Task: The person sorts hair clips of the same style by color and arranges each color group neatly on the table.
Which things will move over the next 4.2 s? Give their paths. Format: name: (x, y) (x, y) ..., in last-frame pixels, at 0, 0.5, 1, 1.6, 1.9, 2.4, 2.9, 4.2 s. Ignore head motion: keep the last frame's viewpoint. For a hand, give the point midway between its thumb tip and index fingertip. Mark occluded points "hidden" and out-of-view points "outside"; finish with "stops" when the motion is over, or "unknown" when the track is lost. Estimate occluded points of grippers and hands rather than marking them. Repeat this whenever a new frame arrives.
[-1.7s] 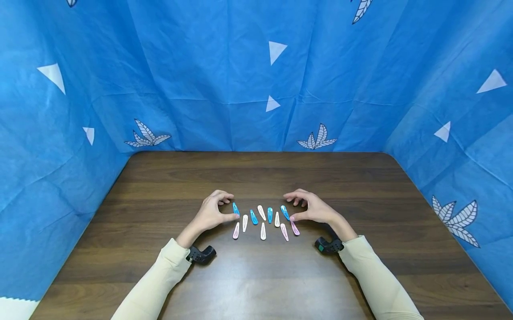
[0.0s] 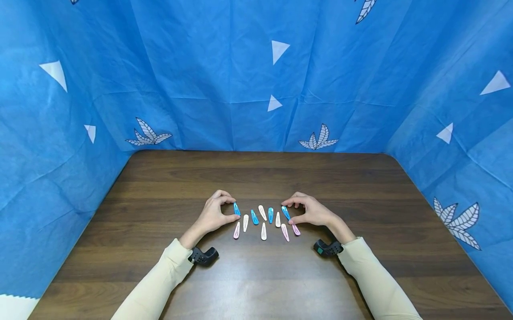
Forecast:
blue hair clip: (236, 210) (237, 207) (235, 199) (238, 178) (243, 174) (246, 177) stops
blue hair clip: (285, 212) (286, 211) (287, 198) (274, 174) (264, 170) (255, 175) stops
left hand: (237, 211) (237, 209) (234, 200) (237, 178) (242, 174) (245, 176) stops
right hand: (285, 215) (285, 214) (287, 200) (274, 175) (263, 171) (253, 175) (252, 179) (266, 183)

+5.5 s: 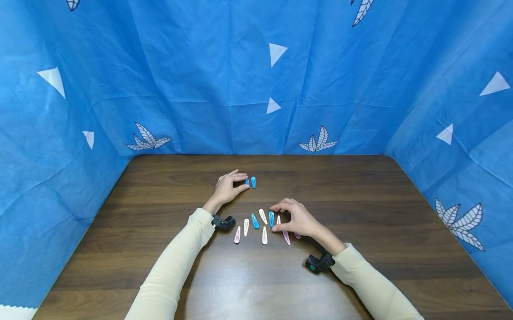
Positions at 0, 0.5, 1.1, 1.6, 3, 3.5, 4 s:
blue hair clip: (272, 219) (271, 219) (272, 214) (270, 187) (261, 178) stops
right hand: (270, 221) (268, 222) (270, 217) (268, 189) (259, 180) stops

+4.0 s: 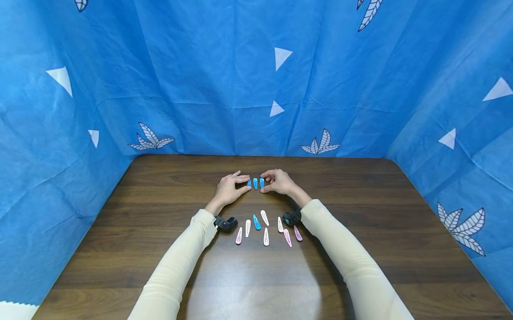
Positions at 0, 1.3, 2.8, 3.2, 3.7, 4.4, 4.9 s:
blue hair clip: (257, 223) (257, 223) (256, 223) (257, 224) (258, 216) (270, 186) (273, 178)
right hand: (260, 184) (256, 211) (253, 225) (253, 226) (255, 217) (268, 186) (272, 177)

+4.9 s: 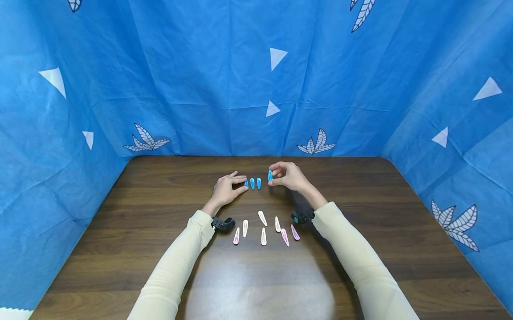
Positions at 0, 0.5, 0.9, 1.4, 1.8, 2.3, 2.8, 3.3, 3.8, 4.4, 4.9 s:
left hand: (246, 183) (247, 183) (246, 183) (246, 184) (246, 183) (246, 183) (241, 180) (239, 191) (244, 216) (245, 230) (246, 232)
right hand: (269, 176) (265, 180) (264, 184) (262, 185) (262, 185) (265, 184) (274, 192) (279, 208) (278, 218) (275, 226) (276, 227)

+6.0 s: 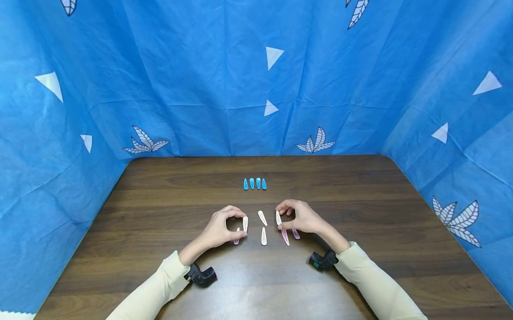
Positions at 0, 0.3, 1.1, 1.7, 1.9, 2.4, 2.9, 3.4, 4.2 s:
cream hair clip: (245, 224) (244, 211) (246, 197) stops
cream hair clip: (278, 219) (275, 209) (255, 197) stops
left hand: (245, 228) (244, 215) (246, 200) stops
right hand: (277, 222) (273, 211) (253, 198) (251, 201) (251, 201) (251, 202) (253, 202) (261, 209) (260, 220)

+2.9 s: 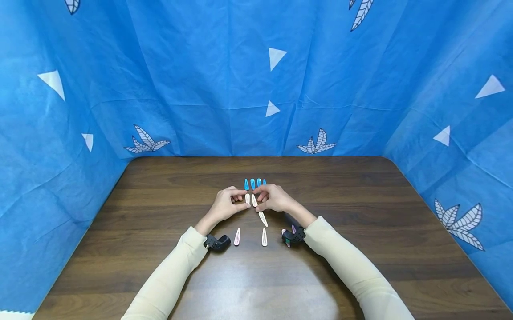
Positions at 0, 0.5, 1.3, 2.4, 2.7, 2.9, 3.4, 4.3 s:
cream hair clip: (262, 219) (262, 219) (262, 219) (262, 218) (263, 218) (264, 217) (266, 202) (261, 199)
right hand: (254, 203) (262, 210) (261, 221) (260, 222) (260, 221) (261, 220) (264, 204) (259, 201)

